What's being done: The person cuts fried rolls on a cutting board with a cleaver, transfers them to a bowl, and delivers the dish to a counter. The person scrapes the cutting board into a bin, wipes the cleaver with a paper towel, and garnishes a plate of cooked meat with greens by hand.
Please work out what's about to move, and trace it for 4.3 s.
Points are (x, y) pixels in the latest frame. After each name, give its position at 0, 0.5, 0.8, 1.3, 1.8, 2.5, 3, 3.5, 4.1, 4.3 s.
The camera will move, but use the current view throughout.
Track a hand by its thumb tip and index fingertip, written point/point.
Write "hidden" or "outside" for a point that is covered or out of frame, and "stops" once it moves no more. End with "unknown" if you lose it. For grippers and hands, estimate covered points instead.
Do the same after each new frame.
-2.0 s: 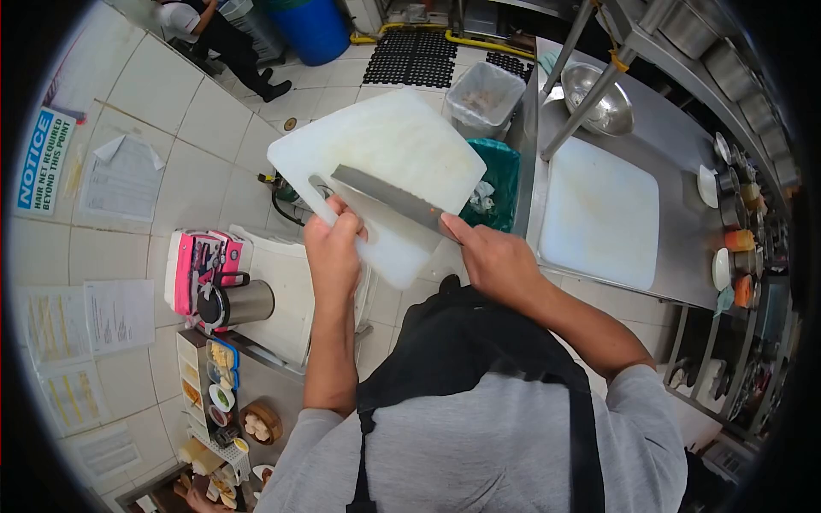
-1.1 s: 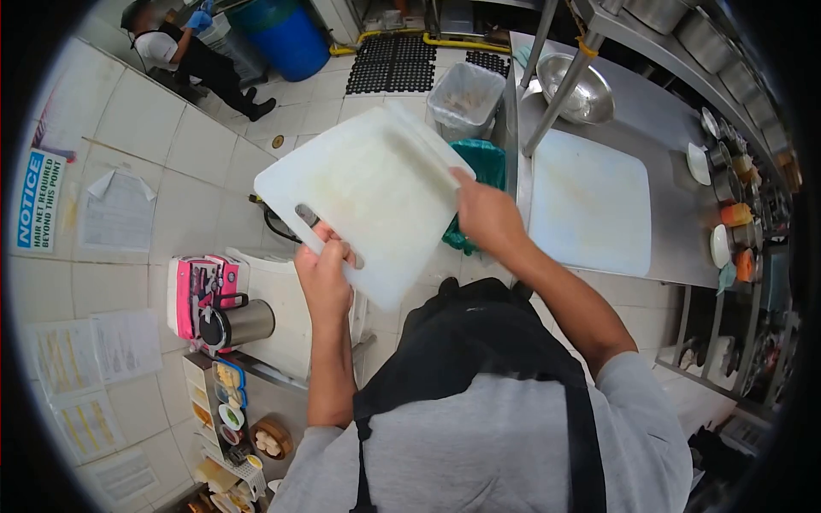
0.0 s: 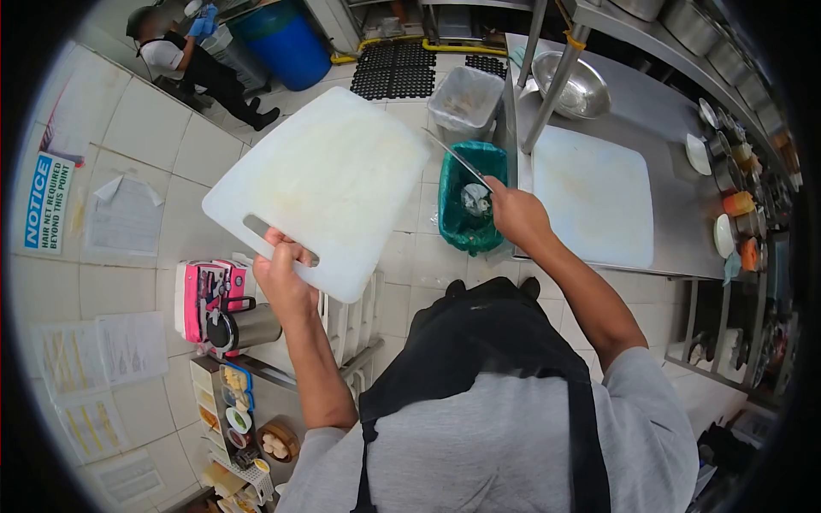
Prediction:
white cutting board with handle slot: (323, 186) (330, 187) (332, 180) (329, 192) (321, 205) (340, 199) (349, 194) (344, 196) (337, 195) (330, 197)
steel cleaver: (459, 159) (471, 154) (392, 193) (440, 153) (432, 163) (429, 144) (409, 150) (400, 180) (410, 170) (472, 152)
left hand: (292, 242)/(294, 223) (295, 245)/(296, 231) (309, 230)/(312, 209) (309, 240)/(311, 231) (299, 261)/(302, 238) (313, 252)/(317, 230) (320, 247)/(325, 224) (315, 251)/(320, 230) (300, 260)/(307, 235) (291, 263)/(296, 238)
right hand: (496, 200)/(489, 178) (501, 186)/(494, 170) (476, 246)/(455, 217) (489, 203)/(478, 179) (482, 210)/(469, 186) (479, 195)/(469, 170) (468, 198)/(454, 174) (466, 224)/(451, 202) (473, 219)/(460, 192) (497, 188)/(490, 166)

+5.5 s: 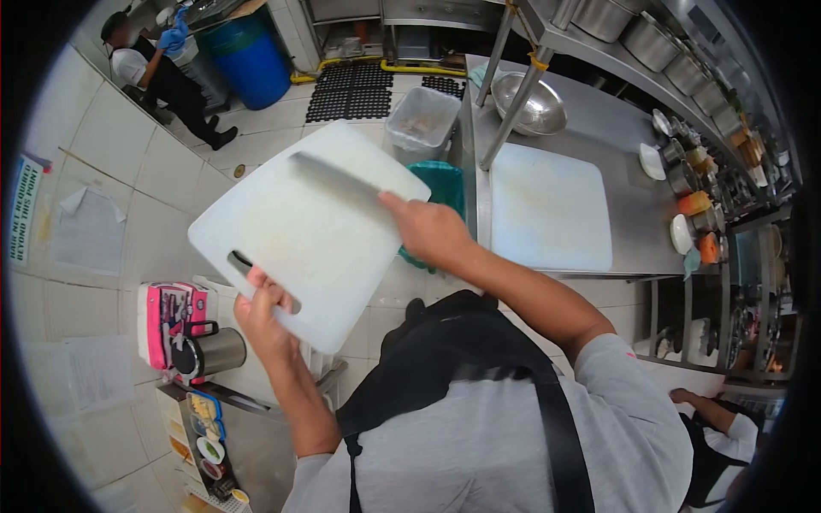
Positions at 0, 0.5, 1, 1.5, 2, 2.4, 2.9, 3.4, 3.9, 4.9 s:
white cutting board with handle slot: (309, 231) (294, 270) (537, 241) (551, 223) (539, 224) (524, 225) (553, 218) stops
steel cleaver: (341, 178) (445, 211) (606, 245) (671, 291) (654, 275) (655, 258) (691, 285) (713, 314) (719, 330) (723, 279)
white paper towel: hidden hidden hidden hidden hidden hidden (759, 167) (760, 174) (752, 168) (684, 271)
left hand: (273, 286)/(275, 268) (257, 317)/(259, 303) (492, 254)/(498, 246) (512, 210)/(506, 199) (497, 217)/(487, 209) (484, 216)/(474, 210) (673, 247)/(668, 231) (773, 179)/(768, 174) (762, 167)/(760, 163) (702, 267)/(696, 266)
right hand: (408, 221)/(389, 196) (493, 258)/(483, 235) (613, 300)/(616, 280) (660, 327)/(664, 314) (653, 309)/(653, 300) (662, 288)/(658, 280) (691, 314)/(689, 307) (708, 333)/(705, 330) (711, 346)/(709, 344) (719, 306)/(717, 301)

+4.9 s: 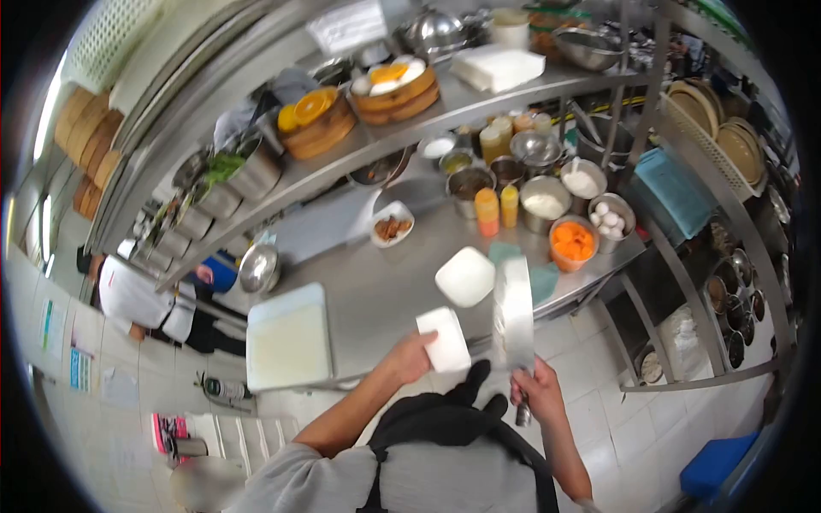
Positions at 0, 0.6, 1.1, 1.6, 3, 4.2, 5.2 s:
steel cleaver: (514, 318) (313, 327) (211, 389) (195, 368) (196, 346) (233, 337) (209, 339)
white paper towel: (444, 339) (327, 359) (222, 384) (219, 383) (193, 334) (206, 347) (213, 363)
left hand: (437, 331)/(446, 327) (300, 360)/(310, 345) (202, 400)/(205, 389) (199, 385)/(202, 378) (178, 343)/(178, 337) (187, 351)/(194, 340) (189, 355)/(195, 345)
right hand: (516, 372)/(511, 364) (324, 392)/(315, 359) (224, 415)/(205, 398) (208, 389)/(191, 373) (203, 351)/(186, 342) (230, 340)/(217, 333) (201, 346)/(209, 350)

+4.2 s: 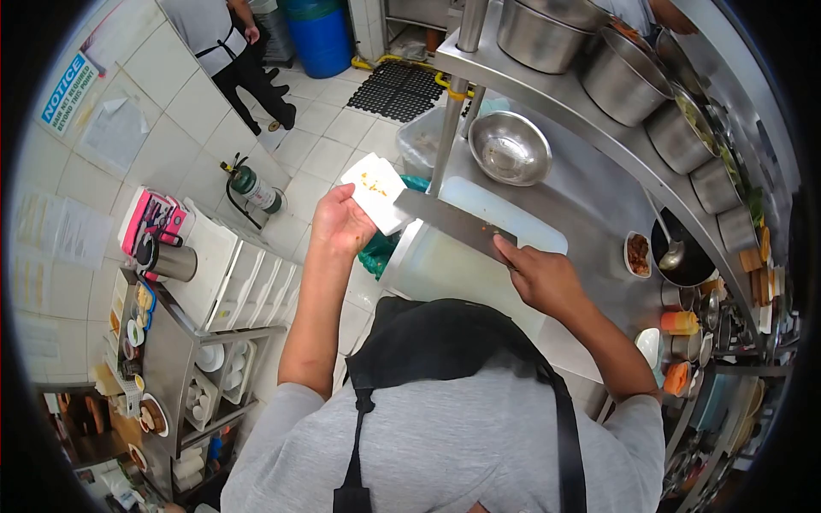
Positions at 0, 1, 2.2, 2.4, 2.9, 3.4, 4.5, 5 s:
steel cleaver: (455, 223) (395, 186) (438, 229) (445, 225) (476, 239) (479, 258) (487, 264) (487, 264)
white paper towel: (377, 192) (385, 239) (354, 183) (356, 194) (327, 198) (349, 201) hidden hidden
left hand: (352, 185)/(377, 174) (363, 203)/(399, 199) (327, 173)/(356, 161) (323, 179)/(351, 168) (304, 194)/(321, 182) (337, 197)/(337, 184) (329, 360)/(326, 364) (354, 403)/(354, 400)
right hand: (517, 270)/(498, 239) (432, 223)/(438, 239) (485, 245)/(495, 262) (491, 243)/(498, 258) (516, 273)/(507, 240) (508, 294)/(518, 262) (622, 301)/(619, 302) (640, 271)/(637, 272)

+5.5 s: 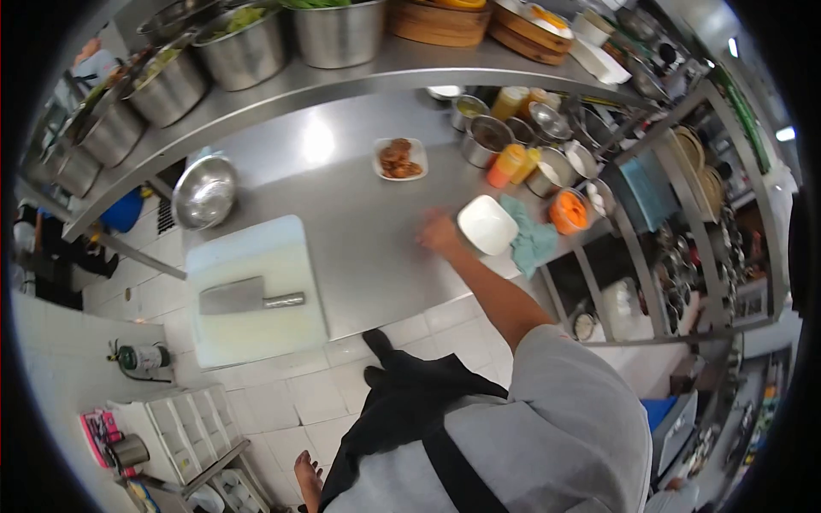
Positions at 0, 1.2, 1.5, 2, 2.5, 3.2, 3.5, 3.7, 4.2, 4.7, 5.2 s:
steel bowl of greens: hidden (673, 38) (648, 30) (646, 28) (569, 143) (438, 227) (421, 247) (439, 242) (433, 235) (423, 223) (415, 229)
clear plastic bag with white contents: hidden hidden hidden hidden (537, 156) (436, 172) (420, 142) (408, 162) (369, 229) (361, 220) (358, 227)
left hand: (309, 450)/(305, 447) (405, 334)/(401, 339) (413, 319)/(409, 323) (400, 334)/(399, 337) (481, 207)/(482, 195) (386, 239)/(393, 239) (369, 264)/(371, 257) (378, 256)/(387, 250) (390, 241)/(388, 243) (382, 233)/(378, 239) (376, 237)/(375, 243)
right hand: (420, 226)/(421, 214) (619, 129)/(606, 116) (650, 38)/(662, 36) (656, 44)/(658, 40) (584, 187)/(586, 169) (466, 152)/(453, 151) (447, 134)/(439, 137) (415, 190)/(407, 189) (440, 190)/(427, 176) (432, 246)/(407, 226) (425, 232)/(415, 225)

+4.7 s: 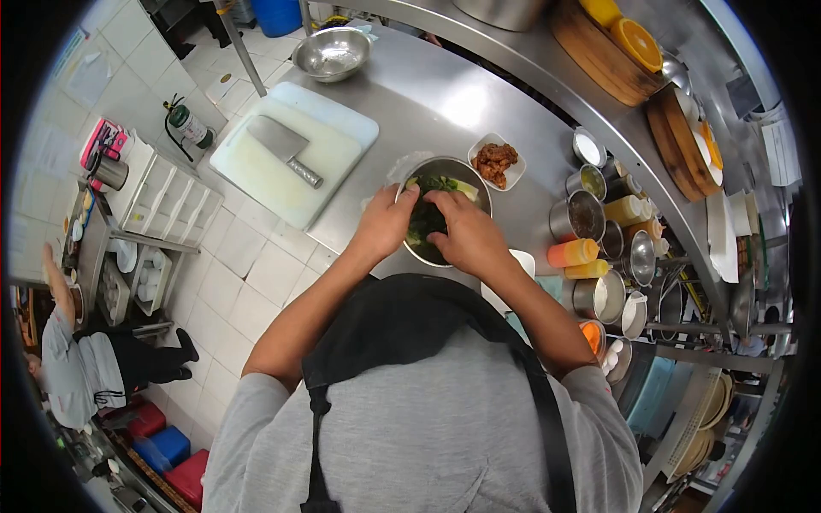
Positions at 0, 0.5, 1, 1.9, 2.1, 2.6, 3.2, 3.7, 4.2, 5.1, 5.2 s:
steel bowl of greens: (444, 209) (436, 210) (439, 207) (411, 200) (413, 199) (413, 198) (430, 195) (436, 201) (399, 206) (406, 205) (407, 204)
clear plastic bag with white contents: (407, 164) (402, 169) (406, 172) (378, 175) (382, 173) (383, 172) (398, 164) hidden hidden hidden hidden
sprig of green herbs: hidden (440, 218) (461, 200) (500, 158) stops
left hand: (410, 187)/(409, 194) (405, 188)/(406, 196) (409, 186)/(416, 198) (380, 191)/(383, 202) (383, 189)/(386, 201) (383, 188)/(388, 199) (390, 184)/(400, 198) (394, 184)/(412, 197) (353, 196)/(374, 203) (363, 196)/(382, 205) (364, 195)/(383, 205)
right hand: (436, 237)/(433, 201) (444, 221)/(441, 208) (460, 201)/(459, 195) (500, 153)/(503, 148) (504, 153)/(504, 143) (510, 149)/(507, 143) (494, 185)/(494, 179) (509, 183)/(520, 172) (517, 178)/(522, 170) (530, 148)/(532, 144) (525, 153)/(526, 147)

